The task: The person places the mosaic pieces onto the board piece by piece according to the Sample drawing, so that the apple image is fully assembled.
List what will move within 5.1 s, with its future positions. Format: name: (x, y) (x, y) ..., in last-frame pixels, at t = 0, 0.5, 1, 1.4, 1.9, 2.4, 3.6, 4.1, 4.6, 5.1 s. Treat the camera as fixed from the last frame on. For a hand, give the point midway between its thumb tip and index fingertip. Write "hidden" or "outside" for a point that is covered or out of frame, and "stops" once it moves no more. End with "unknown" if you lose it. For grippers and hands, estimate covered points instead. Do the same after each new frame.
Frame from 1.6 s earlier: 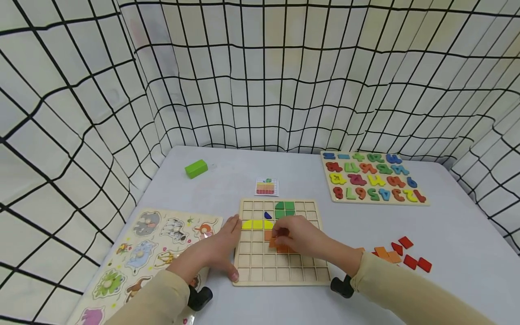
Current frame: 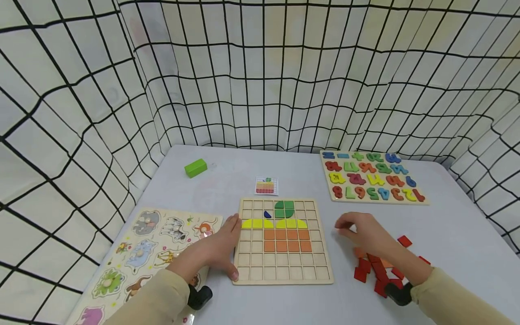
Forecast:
orange square tile: (380, 251) (380, 251) (381, 250) (381, 248) (305, 235) (259, 234) stops
right hand: (325, 231) (366, 249) (367, 250) (366, 247) (295, 233) (248, 231) (251, 229) (316, 227) (374, 249) (380, 256)

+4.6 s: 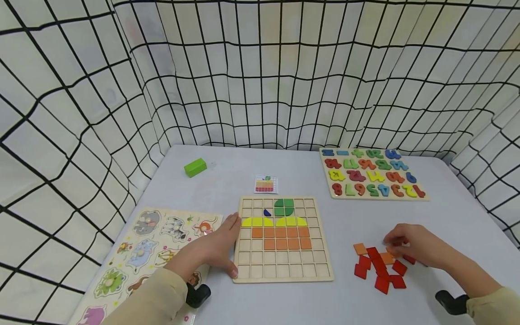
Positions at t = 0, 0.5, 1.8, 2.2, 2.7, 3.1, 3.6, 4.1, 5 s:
orange square tile: (392, 251) (394, 252) (259, 241) (257, 244) stops
orange square tile: (360, 248) (360, 248) (360, 248) (360, 248) (360, 248) (360, 248) (360, 248) (360, 250) (325, 233)
right hand: (374, 246) (379, 253) (249, 236) (247, 240) (246, 242) (262, 236) (323, 228) (344, 249) (313, 233)

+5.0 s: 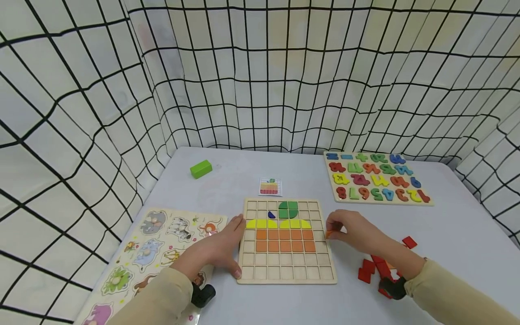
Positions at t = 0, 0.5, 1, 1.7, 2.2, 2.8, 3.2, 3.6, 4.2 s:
orange square tile: (329, 235) (265, 234) (249, 234) stops
orange square tile: (391, 261) (391, 261) (391, 261) (391, 261) (391, 261) (391, 261) (391, 261) (391, 261) (346, 238)
right hand: (317, 235) (255, 233) (237, 230) (239, 232) (242, 229) (325, 231) (371, 254) (377, 260) (334, 238)

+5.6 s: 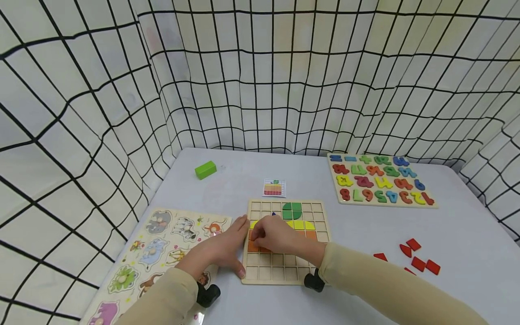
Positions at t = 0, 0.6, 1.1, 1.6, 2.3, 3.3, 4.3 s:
red square tile: (380, 256) (380, 256) (380, 256) (380, 256) (383, 257) (257, 256) (252, 259)
right hand: (244, 243) (244, 243) (293, 231) (362, 246) (368, 256) (248, 253) (243, 255)

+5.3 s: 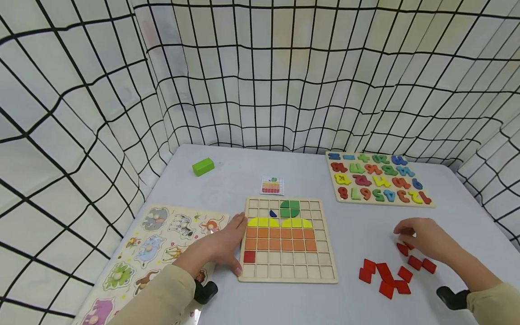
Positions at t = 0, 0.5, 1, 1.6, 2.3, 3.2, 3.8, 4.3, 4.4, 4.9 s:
red square tile: (409, 245) (414, 243) (371, 228) (266, 252) (262, 257) stops
red square tile: (415, 263) (415, 263) (415, 263) (415, 263) (415, 263) (415, 263) (415, 263) (415, 260) (414, 261) (348, 245)
right hand: (384, 236) (397, 246) (359, 230) (257, 250) (251, 253) (333, 236) (394, 248) (400, 260) (401, 260) (336, 245)

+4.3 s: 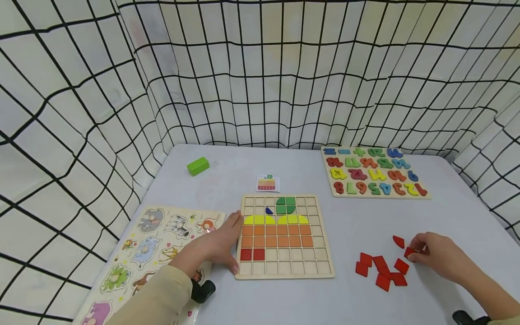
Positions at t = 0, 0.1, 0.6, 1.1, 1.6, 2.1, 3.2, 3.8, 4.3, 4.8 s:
red square tile: (411, 253) (410, 253) (343, 240) (277, 248) (272, 254) stops
red square tile: (366, 259) (366, 259) (366, 259) (366, 259) (366, 259) (366, 259) (365, 258) (347, 242) (288, 253) (284, 253)
right hand: (397, 253) (397, 253) (333, 241) (268, 245) (261, 251) (261, 251) (351, 260) (333, 245) (279, 251) (274, 251)

